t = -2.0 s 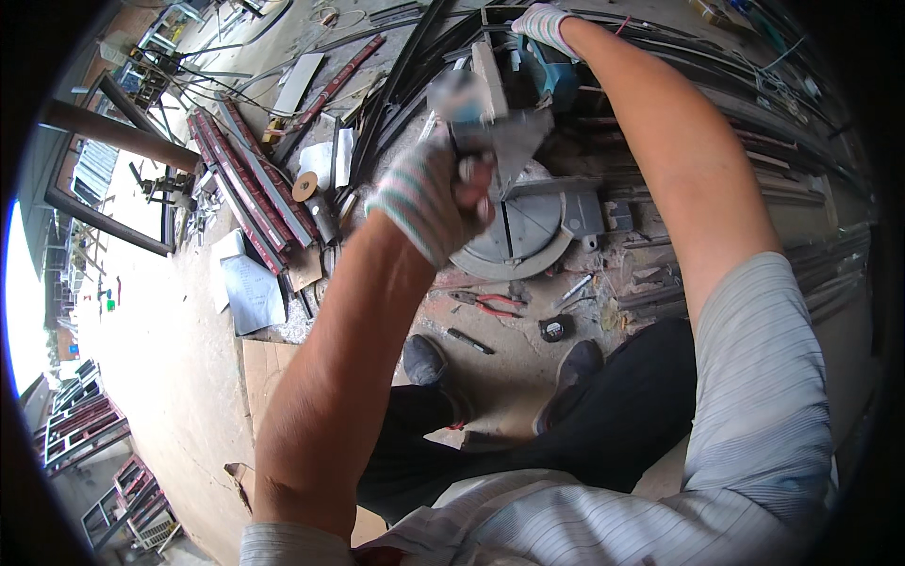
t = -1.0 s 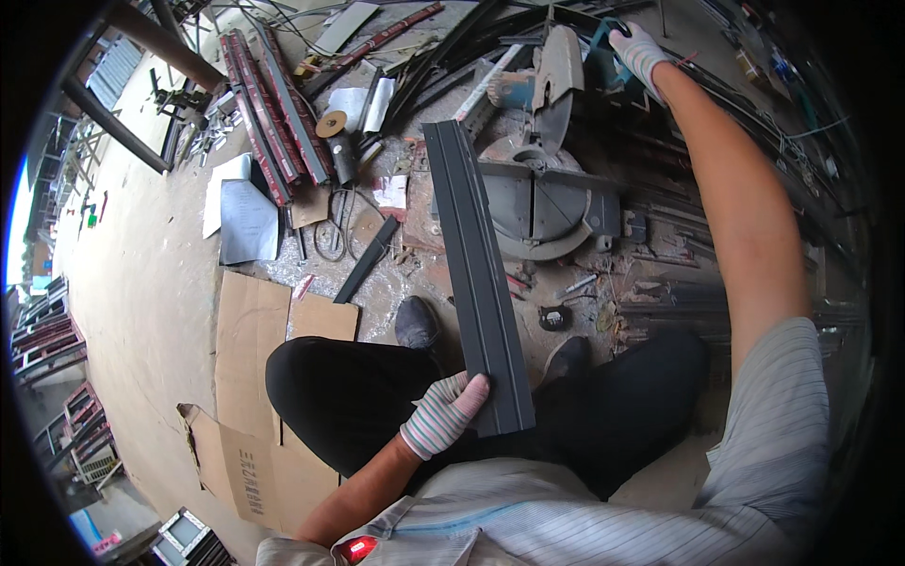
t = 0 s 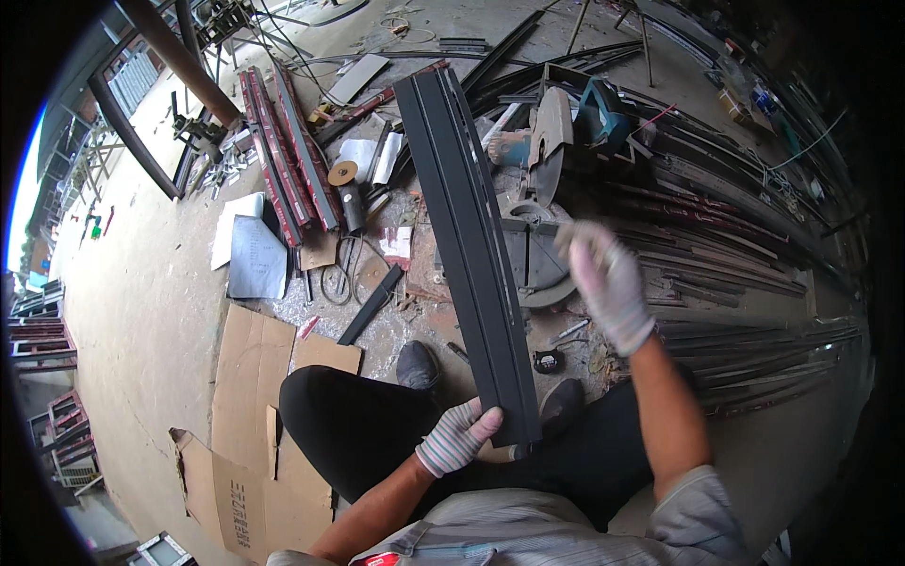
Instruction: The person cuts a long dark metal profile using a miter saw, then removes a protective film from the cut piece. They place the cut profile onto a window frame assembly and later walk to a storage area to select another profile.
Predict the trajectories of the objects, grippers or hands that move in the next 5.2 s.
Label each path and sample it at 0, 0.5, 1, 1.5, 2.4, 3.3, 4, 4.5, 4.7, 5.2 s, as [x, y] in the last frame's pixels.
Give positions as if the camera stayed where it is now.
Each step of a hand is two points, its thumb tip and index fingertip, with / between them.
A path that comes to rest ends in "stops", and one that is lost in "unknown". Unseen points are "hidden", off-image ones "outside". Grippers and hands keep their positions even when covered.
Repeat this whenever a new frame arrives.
long dark metal profile: [471, 255] [440, 287] [533, 363] [573, 371] [537, 348] [538, 340] stops
miter saw with teal handle: [556, 134] [556, 134] [556, 134] [556, 134] [556, 134] [556, 134] [556, 134] [556, 134] [556, 134] [552, 159]
left hand: [500, 415]/[514, 404] [492, 399]/[485, 390] [412, 365]/[403, 337] [489, 426]/[480, 425] [522, 393]/[522, 399] [538, 404]/[537, 411] [541, 404]/[541, 411] [538, 405]/[539, 412] [542, 406]/[542, 414] [539, 410]/[538, 422]
right hand: [573, 244]/[564, 233] [541, 366]/[547, 358] [641, 354]/[641, 335] [650, 289]/[654, 268] [541, 381]/[542, 387] [550, 373]/[553, 384] [555, 374]/[558, 384] [676, 218]/[673, 234] [663, 86]/[659, 102] [586, 67]/[597, 77]

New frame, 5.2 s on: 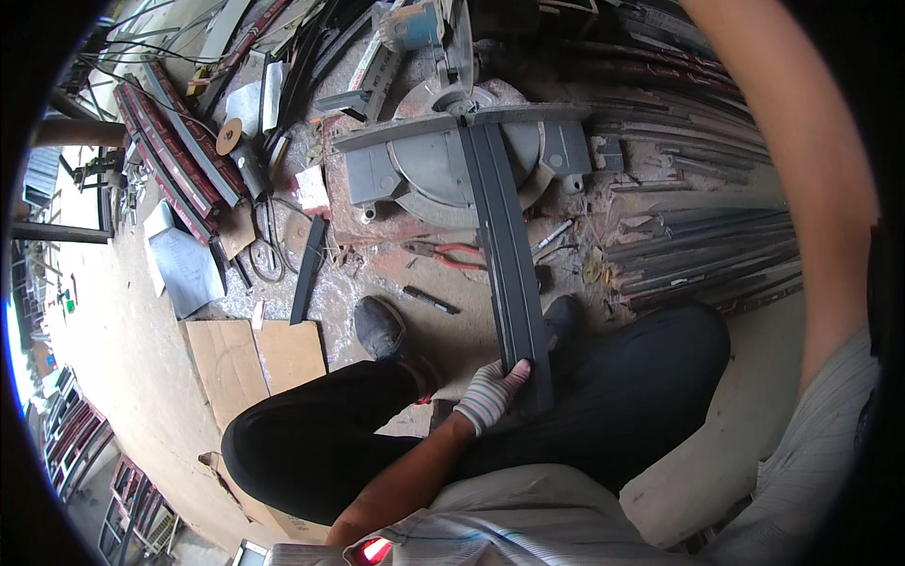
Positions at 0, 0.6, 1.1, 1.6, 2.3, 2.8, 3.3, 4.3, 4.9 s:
miter saw with teal handle: [455, 23] [455, 33] [456, 37] [454, 40] [457, 39] [454, 39] [455, 41] [466, 49] [480, 77]

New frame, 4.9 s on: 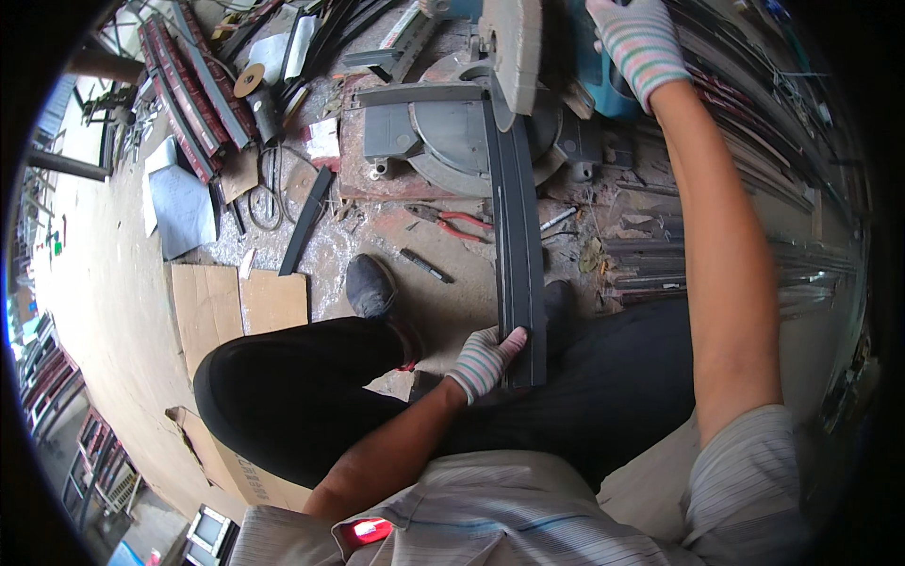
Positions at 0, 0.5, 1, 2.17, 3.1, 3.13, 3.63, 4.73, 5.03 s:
miter saw with teal handle: [523, 42] [518, 56] [520, 63] [517, 77] [513, 83] [514, 83] [512, 84] [511, 90] [513, 92]
right hand: outside [596, 16]/outside [603, 35]/[619, 12] [598, 63]/[617, 39] [596, 77]/[615, 50] [596, 77]/[615, 50] [596, 82]/[616, 55] [592, 99]/[613, 69] [592, 100]/[616, 71]

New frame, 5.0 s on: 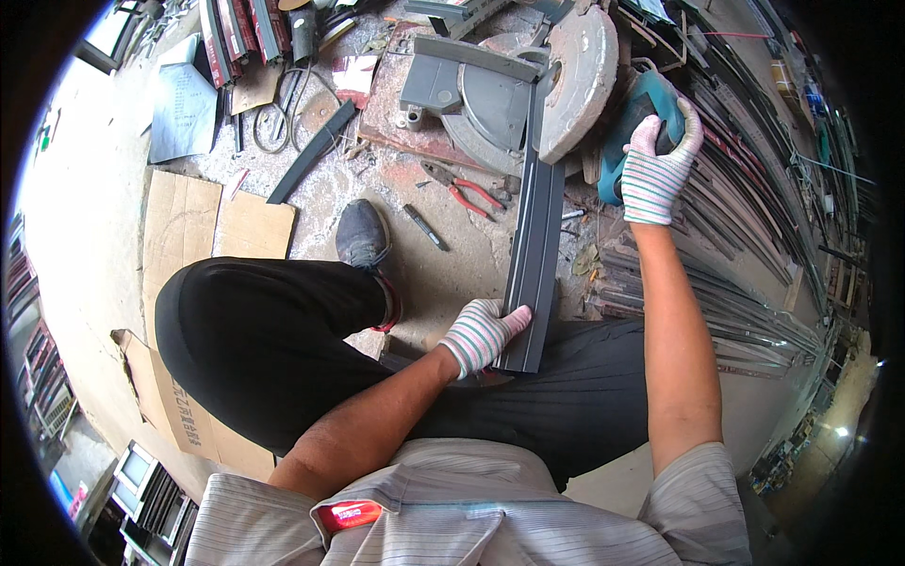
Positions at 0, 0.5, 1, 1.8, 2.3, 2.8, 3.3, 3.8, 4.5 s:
miter saw with teal handle: [580, 83] [579, 83] [577, 83] [576, 89] [591, 74] [594, 68] [591, 74] [589, 78] [583, 86]
right hand: [650, 117]/[677, 101] [651, 115]/[676, 98] [647, 123]/[675, 106] [644, 127]/[671, 111] [666, 88]/[686, 74] [673, 69]/[690, 56] [670, 80]/[690, 66] [663, 92]/[686, 77] [654, 109]/[679, 93]

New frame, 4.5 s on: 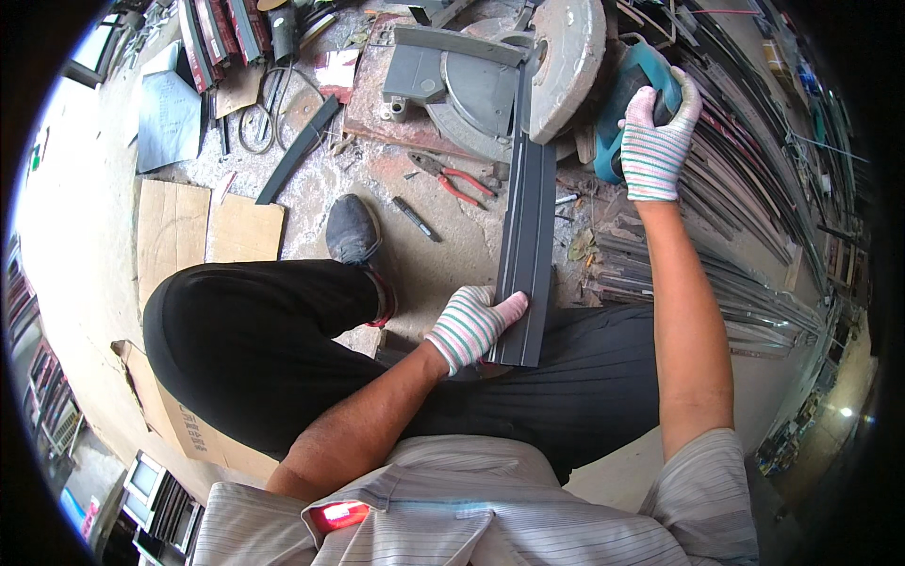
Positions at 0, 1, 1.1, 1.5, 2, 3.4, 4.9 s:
long dark metal profile: [529, 208] [539, 208] [539, 207] [541, 207] [544, 207] [535, 222] [535, 231]
miter saw with teal handle: [568, 67] [563, 69] [561, 67] [558, 64] [566, 57] outside [543, 132]
left hand: [528, 299]/[519, 314] [544, 292]/[532, 313] [551, 289]/[538, 314] [563, 282]/[551, 309] [562, 282]/[553, 306] [529, 315]/[525, 326] [547, 326]/[544, 338]
right hand: [643, 87]/[669, 69] [641, 93]/[669, 75] [641, 94]/[669, 75] [641, 96]/[667, 77] [651, 76]/[677, 60] outside [558, 244]/[553, 252]

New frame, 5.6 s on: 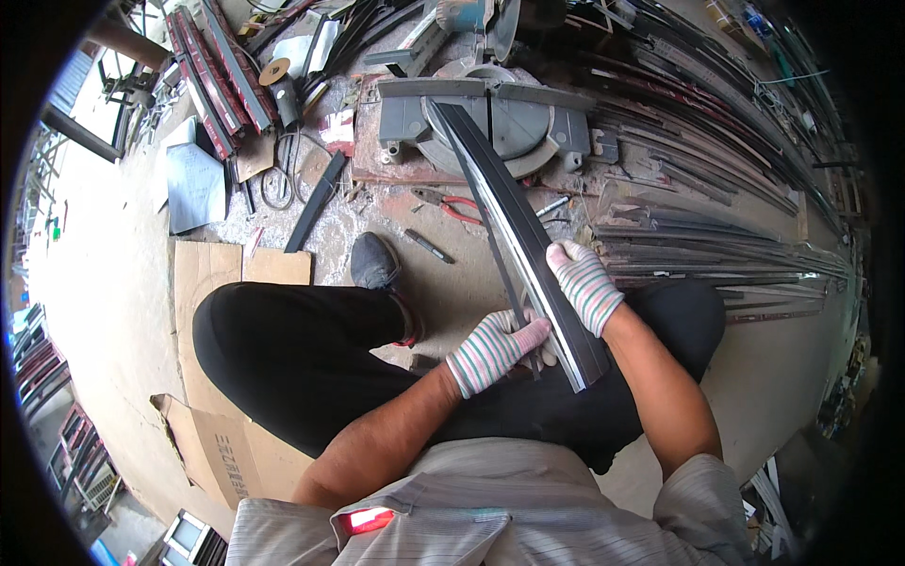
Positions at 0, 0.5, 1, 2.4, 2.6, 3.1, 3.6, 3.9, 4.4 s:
long dark metal profile: [520, 238] [498, 228] [502, 246] [483, 258] [479, 264] [471, 262] [456, 254] [464, 257] [476, 253]
thin dark metal strip: [492, 241] [479, 248] [469, 248] [462, 277] [463, 280] [450, 285] [443, 274] [457, 278] [427, 255]
left hand: [545, 327]/[553, 334] [540, 328]/[546, 340] [547, 338]/[542, 352] [549, 375]/[544, 385] [543, 374]/[540, 389] [538, 368]/[535, 384] [535, 363]/[540, 374] [528, 376]/[529, 389] [518, 386]/[522, 393]
right hand: [550, 247]/[542, 259] [533, 235]/[525, 256] [518, 220]/[515, 242] [486, 234]/[494, 256] [489, 234]/[496, 254] [479, 231]/[487, 254] [464, 243]/[460, 264] [481, 233]/[485, 252] [469, 240]/[464, 266]

